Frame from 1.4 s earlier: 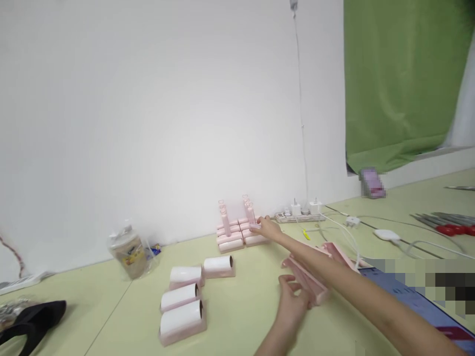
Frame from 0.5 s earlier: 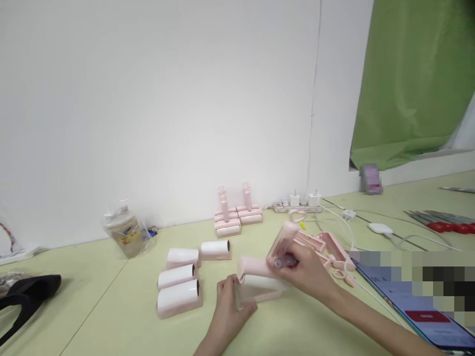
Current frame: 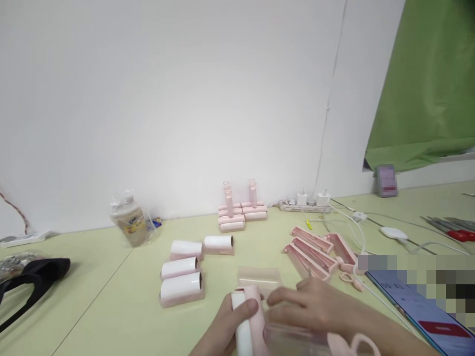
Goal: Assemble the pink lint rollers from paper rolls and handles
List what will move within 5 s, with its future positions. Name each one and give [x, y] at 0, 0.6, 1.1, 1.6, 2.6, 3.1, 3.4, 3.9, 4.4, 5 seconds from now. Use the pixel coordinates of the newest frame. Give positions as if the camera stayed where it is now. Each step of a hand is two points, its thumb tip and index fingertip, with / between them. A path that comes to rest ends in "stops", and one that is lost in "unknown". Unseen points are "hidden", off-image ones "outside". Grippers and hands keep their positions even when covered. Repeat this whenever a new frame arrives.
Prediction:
clear-handled screwdriver: [299, 286] [319, 334] [298, 344] [278, 327] [311, 329] [286, 355] [330, 324] [330, 316] [315, 288] [275, 227]
white paper roll: [241, 324] [255, 334] [253, 322] [262, 331] [237, 322] [198, 301] [243, 294] [251, 298] [238, 297] [263, 245]
pink roller frame: [257, 318] [272, 344] [269, 333] [276, 311] [259, 328] stops
clear roller handle: [297, 342] hidden hidden hidden [286, 351] [273, 347] stops
round pink end cap: hidden hidden hidden hidden hidden [202, 265] [252, 269] [260, 273] [262, 284] [262, 284]
left hand: [247, 293]/[255, 288] [275, 318]/[265, 306] [271, 322]/[264, 304] [283, 335]/[264, 319] [252, 295]/[240, 294] [220, 268]/[210, 270] [256, 282]/[248, 274] [265, 285]/[256, 278] [254, 282]/[244, 278] [275, 239]/[264, 235]
right hand: [289, 304]/[271, 307] [279, 322]/[285, 337] [269, 324]/[277, 332] [278, 347]/[286, 355] [277, 307]/[282, 323] [275, 348]/outside [295, 301]/[298, 318] [299, 293]/[302, 313] [287, 273]/[288, 283] [274, 223]/[272, 233]

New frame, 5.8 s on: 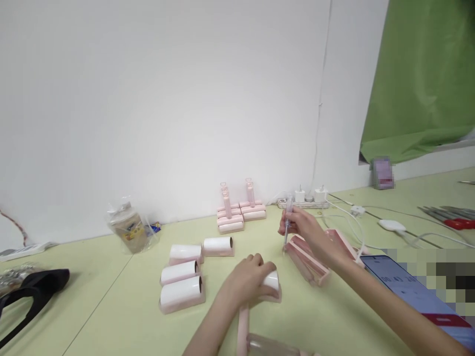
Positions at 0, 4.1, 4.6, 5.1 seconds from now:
clear-handled screwdriver: [287, 222] hidden hidden [359, 276]
white paper roll: [266, 281] [213, 257] stops
clear roller handle: [273, 348] hidden hidden [274, 317]
translucent roller cover: [269, 295] [214, 267] stops

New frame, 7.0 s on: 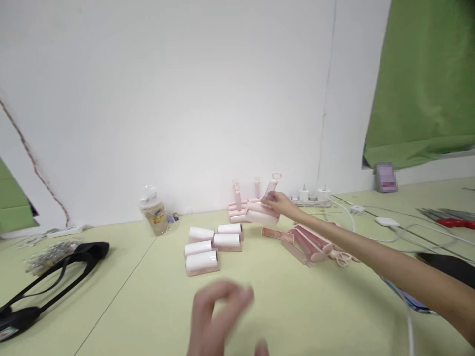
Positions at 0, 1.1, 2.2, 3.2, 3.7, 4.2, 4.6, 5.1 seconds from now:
clear-handled screwdriver: [269, 198] hidden [310, 308] [307, 272] [299, 269] [305, 249] [289, 211] [248, 203]
white paper roll: [260, 217] [253, 283] [267, 299] [252, 271] [248, 273] [243, 280] [263, 236] [258, 228]
pink roller frame: [262, 208] [267, 278] [282, 296] hidden hidden [302, 267] stops
clear roller handle: [270, 190] [301, 290] hidden hidden hidden [331, 282] stops
translucent roller cover: [260, 222] [270, 247] stops
round pink end cap: hidden hidden hidden [256, 248] [251, 251] [258, 245] [263, 257] [263, 257]
left hand: [248, 310]/[236, 271] [260, 261]/[266, 262] [286, 292]/[280, 285] [264, 257]/[260, 249] [260, 259]/[256, 254] [263, 262]/[255, 259] [274, 235]/[270, 224] [272, 225]/[264, 214]
right hand: [261, 200]/[265, 202] [297, 272]/[280, 264] [295, 300]/[288, 302] [284, 262]/[282, 271] [274, 259]/[275, 271] [281, 241]/[282, 246] [271, 204]/[283, 216] [267, 217]/[267, 190]

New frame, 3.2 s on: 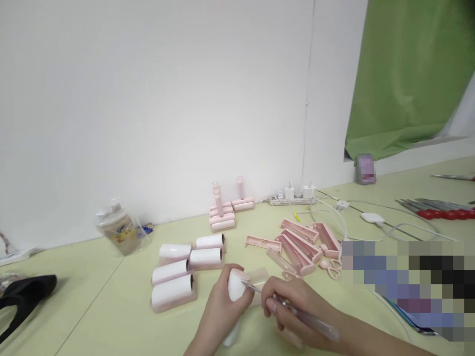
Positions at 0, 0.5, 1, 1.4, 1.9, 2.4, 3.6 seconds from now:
clear-handled screwdriver: [301, 314] [291, 311] [296, 278] [274, 228] [226, 217] hidden [281, 234]
white paper roll: [235, 302] [227, 303] [222, 314] [246, 256] [240, 245] [240, 252] [227, 275]
translucent roller cover: [256, 282] [256, 282] [256, 282] [256, 282] [256, 282] [256, 282] [230, 285]
round pink end cap: [238, 274] [232, 278] [238, 276] [244, 295] [244, 295] hidden hidden
left hand: [248, 286]/[243, 274] [243, 290]/[238, 280] [246, 295]/[238, 288] [258, 261]/[253, 243] [255, 246]/[246, 229] [251, 242]/[240, 229] [228, 284]/[233, 264]
right hand: [271, 301]/[269, 313] [258, 297]/[261, 312] [266, 268]/[269, 273] [252, 221]/[267, 234] [248, 240]/[248, 199] [249, 270]/[242, 219] [268, 236]/[271, 238]

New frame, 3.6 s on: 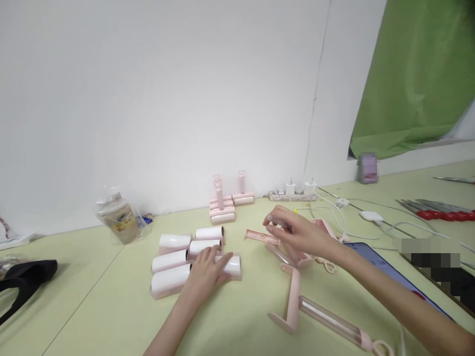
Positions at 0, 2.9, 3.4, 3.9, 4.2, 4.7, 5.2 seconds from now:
clear-handled screwdriver: [282, 228] [284, 301] [313, 256] [334, 224] [309, 212] [257, 201] [271, 217]
white paper roll: [226, 266] [210, 261] stops
clear roller handle: [330, 319] hidden hidden [245, 290] [302, 278] [316, 292] [316, 292]
translucent roller cover: [229, 276] [211, 271] stops
left hand: [227, 274]/[232, 256] [273, 325]/[272, 318] unknown
right hand: [269, 229]/[271, 231] [267, 309]/[264, 318] unknown

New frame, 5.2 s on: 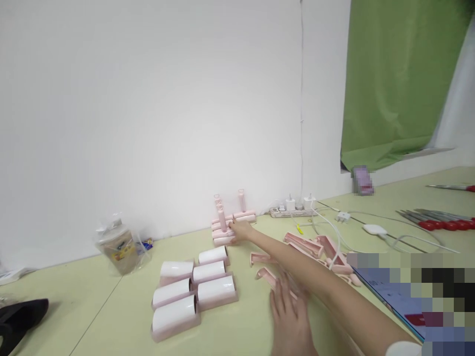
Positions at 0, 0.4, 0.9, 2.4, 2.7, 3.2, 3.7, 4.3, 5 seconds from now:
clear-handled screwdriver: [274, 237] [292, 256] [326, 292] [303, 306] [310, 310] [297, 342] [270, 335] [362, 325] [331, 291]
white paper roll: [224, 240] [237, 229] [285, 291] [219, 346] [231, 348] [232, 355] [244, 349] [297, 302] [294, 276]
pink roller frame with clear handle: [223, 232] [238, 219] [290, 272] [236, 339] [245, 342] [247, 352] [261, 345] [314, 312] [314, 287]
translucent roller cover: [224, 244] [237, 233] [282, 300] [257, 328] stops
left hand: outside/[304, 288] [347, 345]/[336, 294] [266, 294]/[266, 274] [228, 323]/[238, 324] [245, 330]/[233, 313] [249, 333]/[239, 321] [266, 344]/[257, 322] [310, 290]/[295, 279] [305, 261]/[290, 255]
right hand: [229, 235]/[228, 228] [244, 232]/[247, 219] [306, 296]/[294, 266] [280, 277]/[266, 259] [278, 306]/[282, 316] [267, 344]/[270, 351] [283, 354]/outside [338, 304]/[318, 295] [309, 268]/[302, 266]

